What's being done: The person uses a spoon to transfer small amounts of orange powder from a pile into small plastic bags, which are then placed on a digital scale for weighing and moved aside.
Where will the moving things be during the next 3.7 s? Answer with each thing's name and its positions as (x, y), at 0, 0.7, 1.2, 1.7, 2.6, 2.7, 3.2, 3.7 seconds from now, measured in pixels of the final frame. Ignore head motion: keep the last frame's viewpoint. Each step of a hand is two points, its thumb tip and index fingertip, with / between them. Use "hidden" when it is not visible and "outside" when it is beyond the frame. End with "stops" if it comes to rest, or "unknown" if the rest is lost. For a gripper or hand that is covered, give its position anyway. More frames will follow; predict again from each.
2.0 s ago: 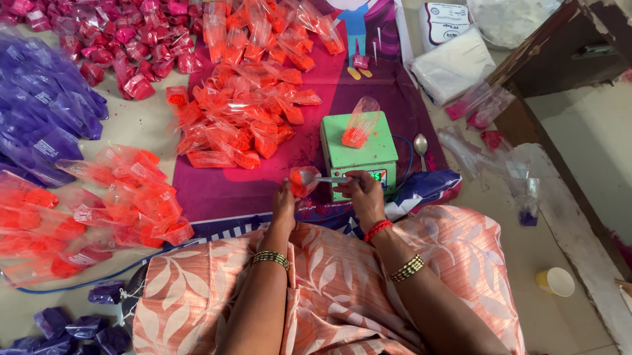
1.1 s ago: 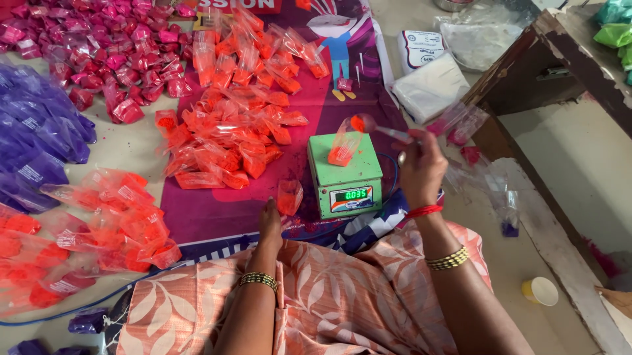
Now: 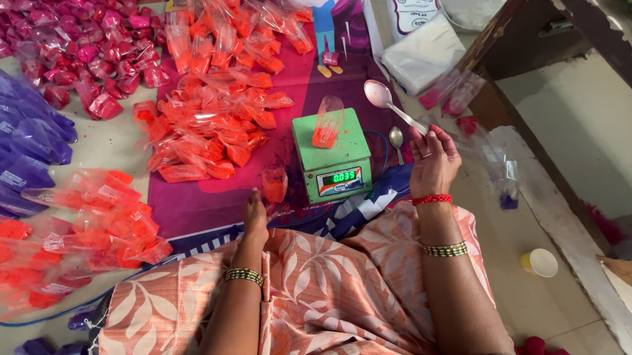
large steel spoon: (395, 108) (303, 163) (278, 187) (303, 178) (357, 114) (369, 104) (402, 99) (402, 98)
small open bag of orange powder: (275, 184) (275, 184) (274, 192) (271, 192) (292, 191) stops
left hand: (255, 189)/(261, 192) (259, 189)/(268, 190) (262, 189)/(275, 194) (263, 189)/(274, 191) (260, 184)/(268, 185) (261, 184)/(268, 185) (256, 184)/(260, 187) (266, 157)/(260, 149)
right hand: (433, 134)/(434, 128) (325, 159)/(322, 151) (280, 186)/(275, 178) (329, 168)/(326, 165) (378, 130)/(374, 116) (398, 120)/(397, 110) (441, 123)/(441, 119) (440, 122)/(439, 117)

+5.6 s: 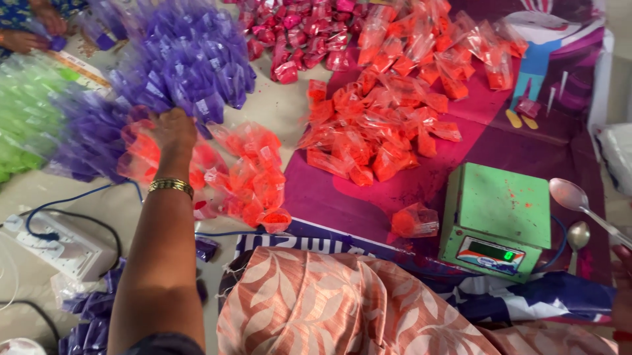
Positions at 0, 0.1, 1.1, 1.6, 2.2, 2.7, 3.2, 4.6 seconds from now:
large steel spoon: hidden (589, 214) (576, 216) (573, 216) (561, 207) (561, 206) (562, 208) (551, 205)
clear bag of orange powder: hidden hidden hidden (358, 166) (368, 190) (357, 188) (372, 173) (393, 176)
left hand: (194, 114)/(184, 111) (210, 108)/(201, 101) (324, 171)/(325, 167) (341, 158)/(341, 154) (360, 192)/(365, 184) (348, 187)/(350, 186) (368, 170)/(363, 168) (387, 164)/(382, 162)

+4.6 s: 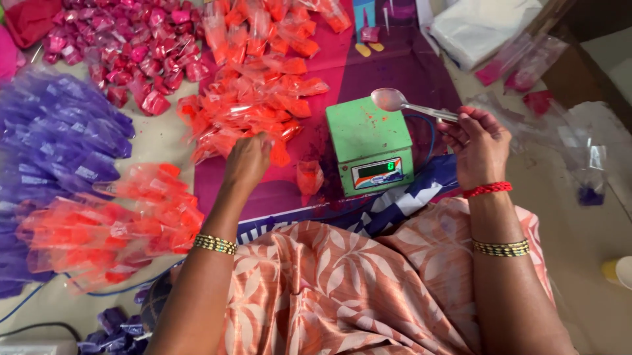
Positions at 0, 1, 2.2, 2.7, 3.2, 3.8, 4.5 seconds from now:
large steel spoon: (413, 106) (418, 104) (418, 99) (415, 105) (415, 101) (425, 96) (401, 101)
clear bag of orange powder: (275, 150) (358, 99) stops
clear bag of orange powder: hidden (224, 150) (273, 174) (293, 183) (260, 160) (276, 169) (272, 164)
left hand: (270, 141)/(267, 142) (223, 145)/(218, 134) (262, 170)/(252, 156) (301, 187)/(290, 193) (255, 157)/(256, 148) (269, 159)/(269, 161) (271, 162)/(270, 159)
right hand: (465, 116)/(463, 112) (470, 116)/(469, 112) (471, 110)/(470, 105) (467, 114)/(466, 110) (470, 109)/(468, 105) (479, 106)/(477, 103) (460, 101)/(457, 96)

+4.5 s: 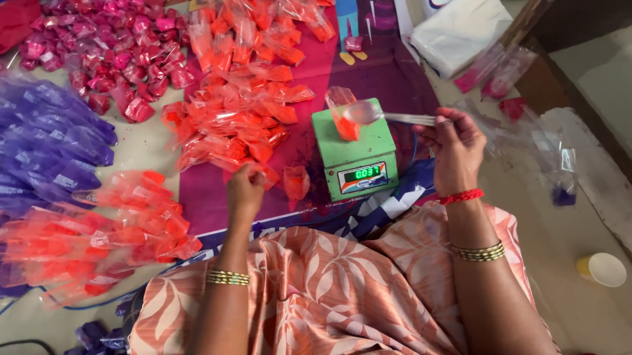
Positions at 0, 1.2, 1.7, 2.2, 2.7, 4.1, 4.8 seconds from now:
large steel spoon: (390, 116) (307, 174) (317, 173) (327, 159) (375, 96) (385, 75) (381, 84)
small open bag of orange powder: (295, 183) (305, 177) (300, 177) (311, 174) (310, 173) (310, 177) (308, 178)
left hand: (262, 173)/(261, 170) (295, 186)/(298, 179) (291, 181)/(299, 180) (302, 180)/(303, 175) (305, 181)/(302, 175) (298, 184)/(300, 183) (298, 185)/(298, 183)
right hand: (444, 117)/(441, 113) (318, 170)/(315, 165) (334, 165)/(331, 164) (367, 159)/(364, 158) (428, 104)/(424, 100) (430, 72)/(426, 69) (420, 85)/(416, 79)

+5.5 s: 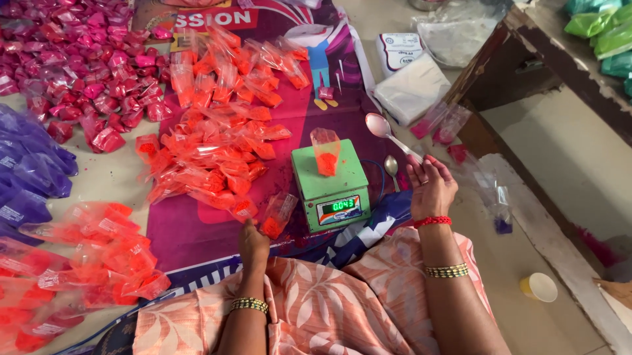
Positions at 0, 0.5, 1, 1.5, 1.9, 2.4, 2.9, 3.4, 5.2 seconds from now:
large steel spoon: (393, 139) (380, 143) (375, 138) (347, 140) (334, 157) (339, 160) (358, 146) (379, 146) hidden
small open bag of orange powder: (276, 216) (276, 216) (272, 220) (273, 220) (269, 235) stops
clear bag of orange powder: (326, 154) (326, 154) (326, 154) (326, 154) (326, 154) (325, 168) (316, 158) (316, 158) (20, 228)
left hand: (262, 229)/(253, 219) (256, 225)/(252, 219) (257, 224)/(254, 217) (262, 221)/(260, 213) (304, 196)/(302, 187) (320, 185)/(315, 172) (297, 198)/(289, 184) (259, 211)/(251, 200) outside
right hand: (429, 162)/(428, 158) (419, 159)/(416, 155) (417, 157)/(414, 154) (375, 137)/(372, 127) (341, 148)/(341, 138) (360, 149)/(359, 138) (400, 145)/(398, 143) (417, 156)/(415, 153) unknown

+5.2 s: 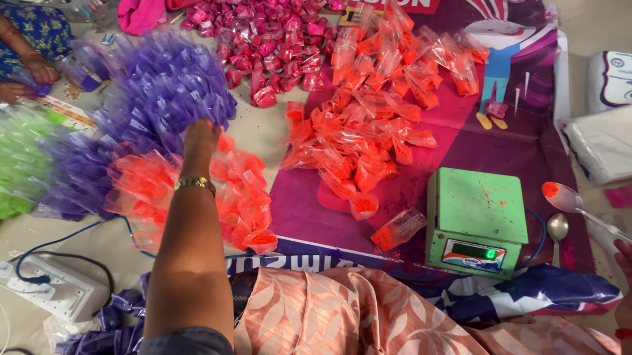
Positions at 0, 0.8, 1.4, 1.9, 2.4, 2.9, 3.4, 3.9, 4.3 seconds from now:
large steel spoon: hidden (581, 210) (585, 210) (585, 207) (584, 207) (573, 199) (565, 207) (450, 232) (408, 240)
small open bag of orange powder: (398, 230) (398, 230) (398, 230) (398, 230) (398, 230) (396, 223) (380, 233) (378, 232) (374, 233)
clear bag of orange powder: (362, 204) (371, 192) (357, 198) (448, 178) (452, 182) stops
left hand: (214, 121)/(206, 121) (383, 185)/(385, 183) (362, 192)/(360, 193) (458, 170)/(461, 169) (430, 174)/(427, 172) (393, 208)/(382, 210) (369, 225)/(375, 218) (369, 225)/(377, 211) (372, 228)/(375, 212)

